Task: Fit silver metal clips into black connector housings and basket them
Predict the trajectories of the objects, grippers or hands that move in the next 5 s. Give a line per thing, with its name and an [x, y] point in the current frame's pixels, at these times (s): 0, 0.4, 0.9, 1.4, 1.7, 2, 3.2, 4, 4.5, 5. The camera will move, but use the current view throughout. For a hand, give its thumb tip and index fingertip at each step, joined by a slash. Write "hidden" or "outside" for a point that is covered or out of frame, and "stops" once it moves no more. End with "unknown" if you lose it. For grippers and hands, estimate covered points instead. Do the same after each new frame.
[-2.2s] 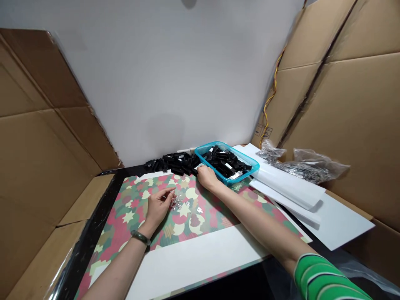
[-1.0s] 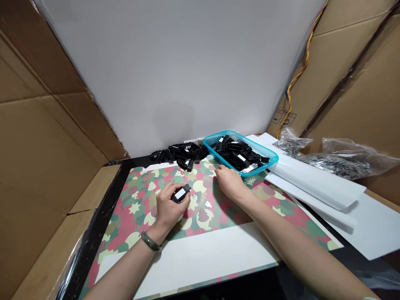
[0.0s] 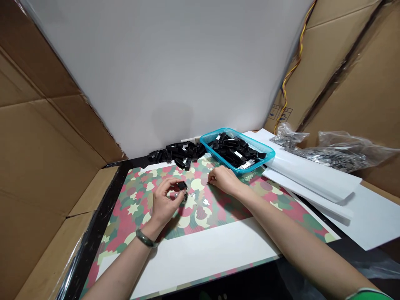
black connector housing with white label: [179, 187] [188, 186] [185, 189] [185, 188] [188, 186] [191, 185] [194, 188] [192, 186] [190, 191] [185, 190]
silver metal clip: [208, 182] [190, 183] hidden hidden hidden hidden hidden hidden hidden hidden
left hand: [183, 189]/[183, 183] [188, 190]/[186, 184] [187, 191]/[187, 184] [187, 191]/[187, 185] [186, 191]/[187, 187] [187, 191]/[188, 185] [189, 188]/[191, 184] [187, 188]/[190, 185] [190, 192]/[191, 192] [189, 192]/[190, 192]
right hand: [212, 182]/[208, 184] [189, 184]/[191, 184] [187, 186]/[189, 189] [185, 186]/[187, 190] [185, 187]/[187, 189] [189, 181]/[193, 177] [193, 180]/[194, 191] [194, 192]/[188, 187] [192, 195]/[183, 190] [192, 193]/[181, 190]

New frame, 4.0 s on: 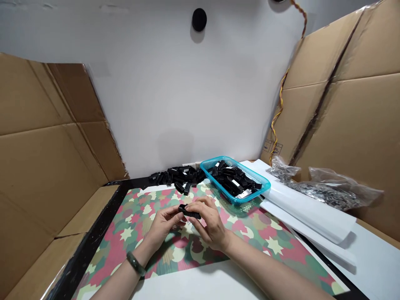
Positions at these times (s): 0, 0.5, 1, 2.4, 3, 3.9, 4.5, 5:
black connector housing with white label: [190, 212] [187, 216] [183, 215] [186, 215] [186, 215] [166, 203] stops
left hand: [185, 213]/[188, 210] [187, 218]/[188, 219] [186, 218]/[187, 218] [178, 209]/[180, 215] [177, 208]/[177, 214] [173, 205]/[172, 200] [167, 202]/[171, 195] [168, 203]/[170, 196]
right hand: [192, 218]/[186, 212] [189, 222]/[181, 215] [190, 219]/[179, 215] [188, 206]/[191, 224] [188, 205]/[190, 228] [184, 214]/[185, 215] [179, 219]/[179, 220] [180, 218]/[179, 221]

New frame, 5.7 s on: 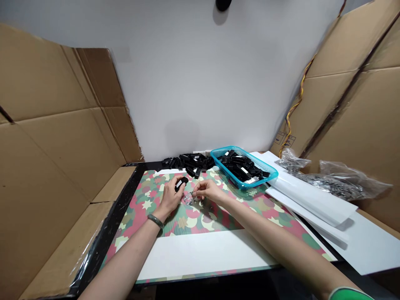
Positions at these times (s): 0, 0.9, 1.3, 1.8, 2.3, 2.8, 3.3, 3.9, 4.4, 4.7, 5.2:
black connector housing with white label: [181, 183] [194, 196] [198, 199] [199, 192] [202, 196] [201, 195] [201, 193] [201, 193] [201, 193] [201, 193] [204, 195]
silver metal clip: [193, 194] [200, 185] [200, 188] hidden hidden hidden hidden hidden hidden hidden hidden
left hand: [184, 182]/[185, 178] [197, 189]/[197, 190] [199, 193]/[199, 190] [195, 192]/[195, 183] [197, 194]/[197, 183] [195, 192]/[194, 184] [196, 196]/[190, 188] [198, 198]/[194, 191] stops
right hand: [191, 195]/[194, 195] [201, 185]/[200, 185] [201, 187]/[198, 186] [200, 193]/[194, 186] [196, 199]/[192, 193] [198, 196]/[193, 189] [200, 196]/[194, 190] [201, 196]/[194, 193] [202, 196]/[194, 195] [202, 197]/[195, 195] [201, 186]/[202, 184]

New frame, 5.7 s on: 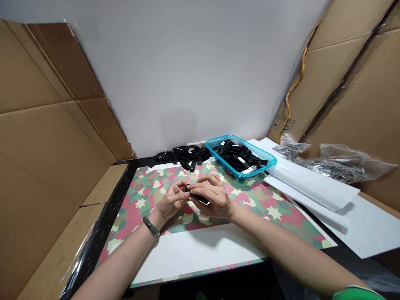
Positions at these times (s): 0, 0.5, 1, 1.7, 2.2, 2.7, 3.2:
black connector housing with white label: [198, 196] [196, 187] [195, 181] [194, 189] [194, 190] [196, 188] [189, 185]
left hand: [191, 194]/[187, 185] [191, 188]/[184, 186] [191, 186]/[187, 177] [188, 181]/[188, 183] [187, 182]/[186, 187] [187, 180]/[188, 186] [182, 179]/[181, 182]
right hand: [192, 196]/[189, 195] [192, 189]/[188, 179] [193, 181]/[192, 172] [192, 183]/[191, 179] [191, 184]/[191, 182] [193, 182]/[193, 180] [197, 181]/[194, 181]

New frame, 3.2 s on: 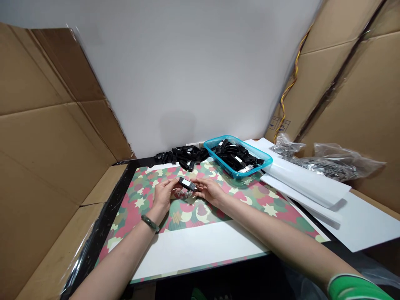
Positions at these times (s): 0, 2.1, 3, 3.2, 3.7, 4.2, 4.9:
black connector housing with white label: [188, 184] [246, 152] hidden hidden hidden hidden hidden
small clear bag of metal clips: [286, 148] [286, 148] [292, 130] [278, 122] [165, 182] [155, 185] [166, 187]
right hand: [195, 180]/[192, 180] [242, 152]/[241, 149] [293, 123]/[290, 124] [276, 113]/[276, 113] [161, 168]/[164, 169] [161, 184]/[155, 185] [174, 185]/[175, 188]

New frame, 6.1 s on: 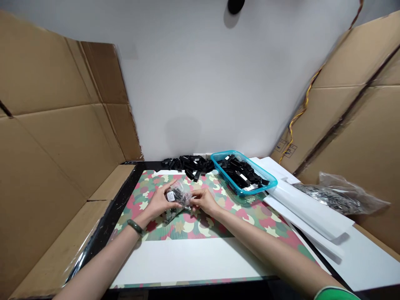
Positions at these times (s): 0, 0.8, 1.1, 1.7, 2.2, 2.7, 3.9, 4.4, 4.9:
small clear bag of metal clips: [177, 197] [178, 206] [178, 206] [175, 207] [170, 206] [170, 206] [209, 162] [287, 160] [289, 167]
left hand: [182, 206]/[178, 180] [182, 195]/[181, 181] [180, 194]/[180, 181] [175, 191]/[175, 181] [167, 188]/[168, 179] [167, 188]/[169, 179] [160, 184]/[161, 181] [167, 191]/[165, 191] unknown
right hand: [185, 201]/[184, 200] [185, 203]/[185, 202] [185, 203]/[186, 202] [194, 201]/[194, 201] [192, 200]/[191, 203] [177, 205]/[180, 198] [212, 150]/[212, 155] [287, 147]/[287, 150] [330, 190]/[337, 184]

